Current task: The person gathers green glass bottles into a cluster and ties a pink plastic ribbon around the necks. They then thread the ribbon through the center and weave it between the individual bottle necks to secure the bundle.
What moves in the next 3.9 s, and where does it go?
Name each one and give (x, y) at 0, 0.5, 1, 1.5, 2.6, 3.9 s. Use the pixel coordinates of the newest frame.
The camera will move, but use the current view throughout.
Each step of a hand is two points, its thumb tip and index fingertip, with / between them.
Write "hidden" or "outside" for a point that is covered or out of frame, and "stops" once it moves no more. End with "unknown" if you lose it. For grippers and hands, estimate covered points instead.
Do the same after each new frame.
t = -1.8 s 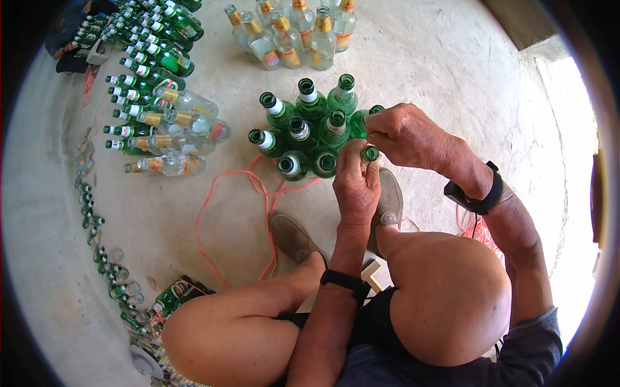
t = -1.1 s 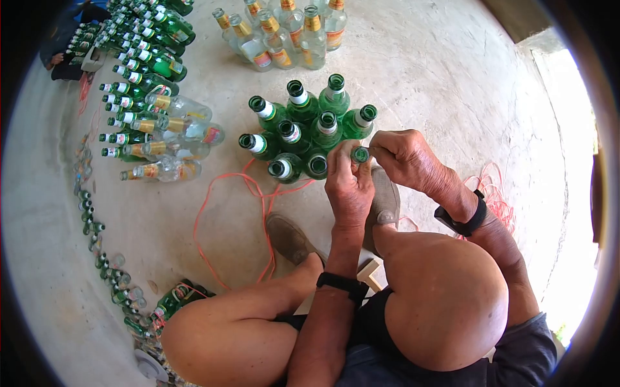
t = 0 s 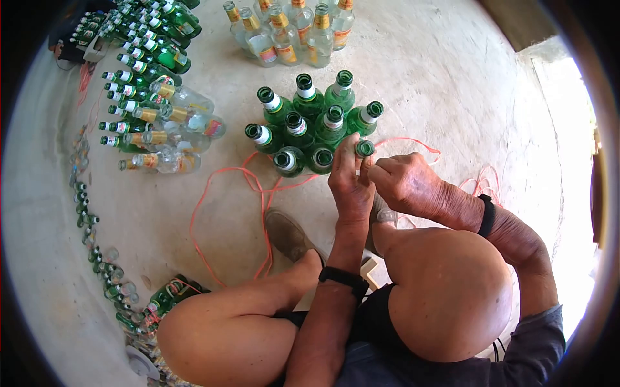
pink plastic ribbon: (310, 179) (310, 179) (308, 178) (311, 179) (325, 180) (361, 171)
left hand: (369, 150)/(356, 136) (370, 153)/(359, 137) (369, 154)/(362, 145) (372, 150)/(360, 139) (368, 180)/(360, 157) (348, 176)/(355, 168)
right hand: (384, 185)/(381, 177) (371, 176)/(370, 170) (357, 150)/(358, 144) (372, 135)/(371, 132) (387, 185)/(387, 182) (485, 126)/(488, 125)

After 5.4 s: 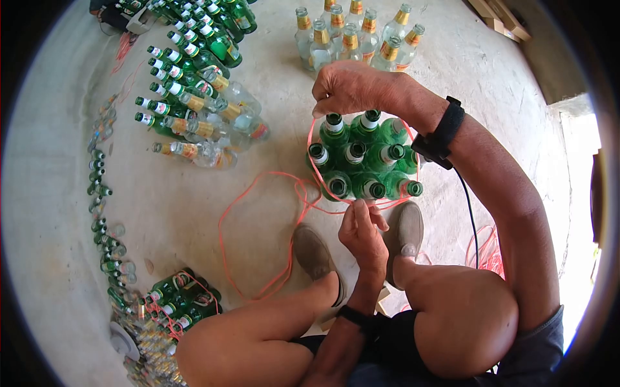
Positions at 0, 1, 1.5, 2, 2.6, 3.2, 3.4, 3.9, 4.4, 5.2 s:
pink plastic ribbon: (341, 200) (350, 200) (351, 201) (348, 200) (350, 199) (380, 200) stops
left hand: (358, 201)/(373, 205) (356, 198)/(372, 205) (358, 199)/(372, 205) (357, 199)/(372, 207) (362, 201)/(372, 204) (415, 194)/(401, 178) stops
right hand: (319, 112)/(335, 104) (409, 105)/(416, 112) (419, 105)/(420, 110) (413, 113)/(410, 117) (423, 129)/(418, 126) (437, 159)/(432, 153) (437, 168)/(436, 164) (437, 175)/(439, 177) (436, 176)/(440, 183) (433, 181)/(437, 186)

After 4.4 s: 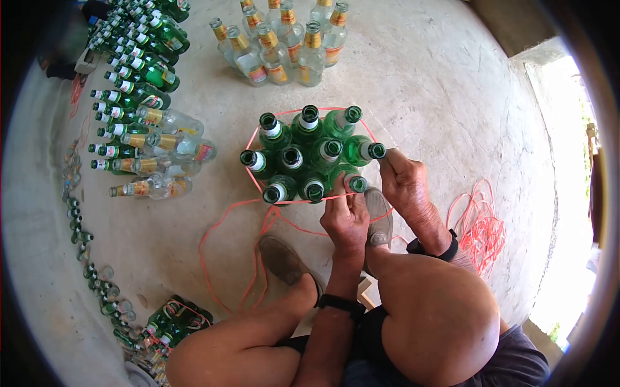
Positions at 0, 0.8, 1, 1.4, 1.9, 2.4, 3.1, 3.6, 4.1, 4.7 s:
pink plastic ribbon: (327, 197) (329, 197) (328, 196) (329, 196) (326, 198) (324, 199) (323, 199) (312, 201) (308, 201) (307, 199)
left hand: (361, 184)/(343, 172) (362, 184)/(343, 173) (361, 184)/(343, 172) (360, 185)/(342, 173) (357, 189)/(344, 174) (347, 196)/(340, 176) (344, 209)/(353, 216) (323, 200)/(329, 207) (318, 196)/(328, 203) (319, 197)/(328, 201)
right hand: (383, 161)/(388, 167) (380, 167)/(386, 171) (380, 177)/(384, 176) (380, 203)/(384, 199) (367, 223)/(366, 212) (360, 226)/(358, 214) (350, 242)/(351, 233) (351, 198)/(346, 198) (349, 192)/(348, 194) (339, 191)/(332, 195)

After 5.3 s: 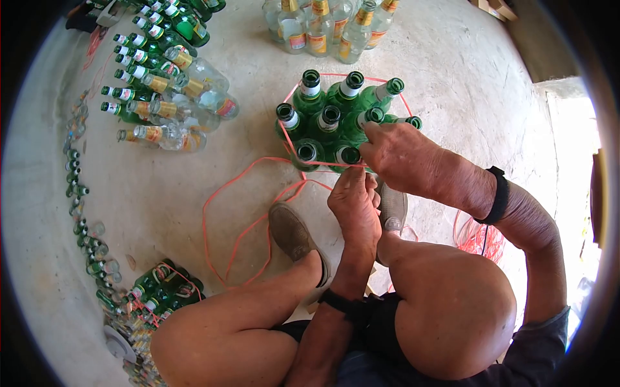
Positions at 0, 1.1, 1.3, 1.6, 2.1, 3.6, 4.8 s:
pink plastic ribbon: (341, 164) (342, 163) (342, 163) (343, 164) (347, 164) (357, 164) (361, 164)
left hand: (361, 164)/(367, 172) (364, 158)/(372, 168) (366, 158)/(373, 163) (371, 157)/(377, 160) (372, 158)/(377, 160) stops
right hand: (381, 164)/(379, 158) (391, 151)/(392, 153) (392, 147)/(393, 148) (391, 153)/(394, 148) (382, 146)/(381, 141) (372, 105)/(370, 107) (370, 95)/(367, 99)

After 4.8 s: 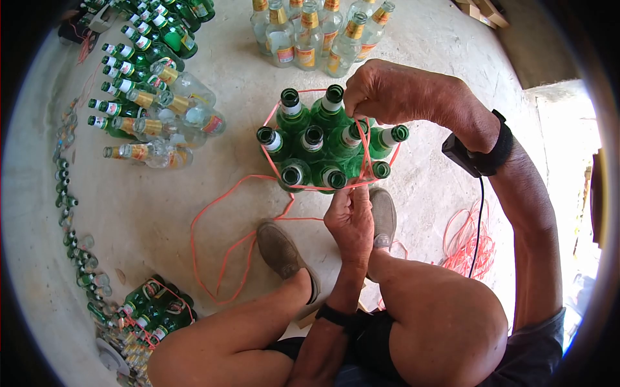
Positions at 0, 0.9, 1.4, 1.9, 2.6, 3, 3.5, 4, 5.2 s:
pink plastic ribbon: (349, 187) (345, 189) (344, 192) (342, 194) (351, 199) (353, 197) (345, 199) (339, 200) (356, 199)
left hand: (361, 184)/(365, 183) (340, 198)/(343, 200) (339, 201)/(342, 205) (333, 205)/(336, 211) (349, 209)/(347, 216) (340, 205)/(337, 210) (341, 212)/(341, 212) (337, 209)/(339, 210) (356, 196)/(363, 205)
right hand: (360, 116)/(356, 119) (361, 124)/(361, 128) (364, 172)/(357, 145) (365, 159)/(356, 142) (374, 179)/(369, 148) (379, 184)/(372, 164) (364, 200)/(368, 198) (366, 208)/(365, 201) (392, 184)/(382, 189)

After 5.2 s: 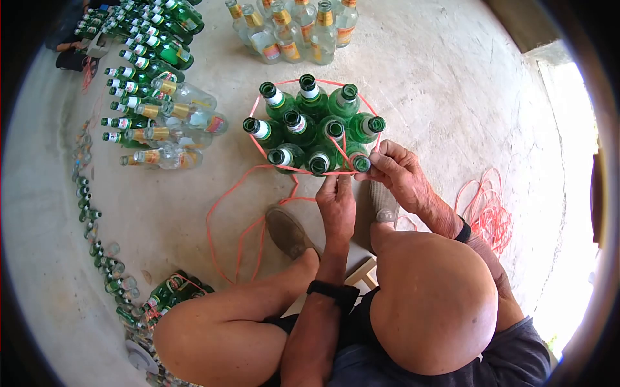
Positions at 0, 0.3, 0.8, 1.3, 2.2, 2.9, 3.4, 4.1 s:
left hand: (345, 170)/(353, 178) (345, 171)/(354, 174) (341, 173)/(346, 169) (339, 181)/(342, 178) (330, 192)/(335, 188) (334, 200)/(336, 195) (339, 205)/(341, 203) (341, 198)/(340, 199)
right hand: (374, 153)/(366, 159) (375, 155)/(368, 162) (355, 177)/(358, 185) (353, 170)/(368, 172) (356, 169)/(363, 164) (359, 169)/(369, 165) (365, 186)/(366, 168) (356, 189)/(349, 181)

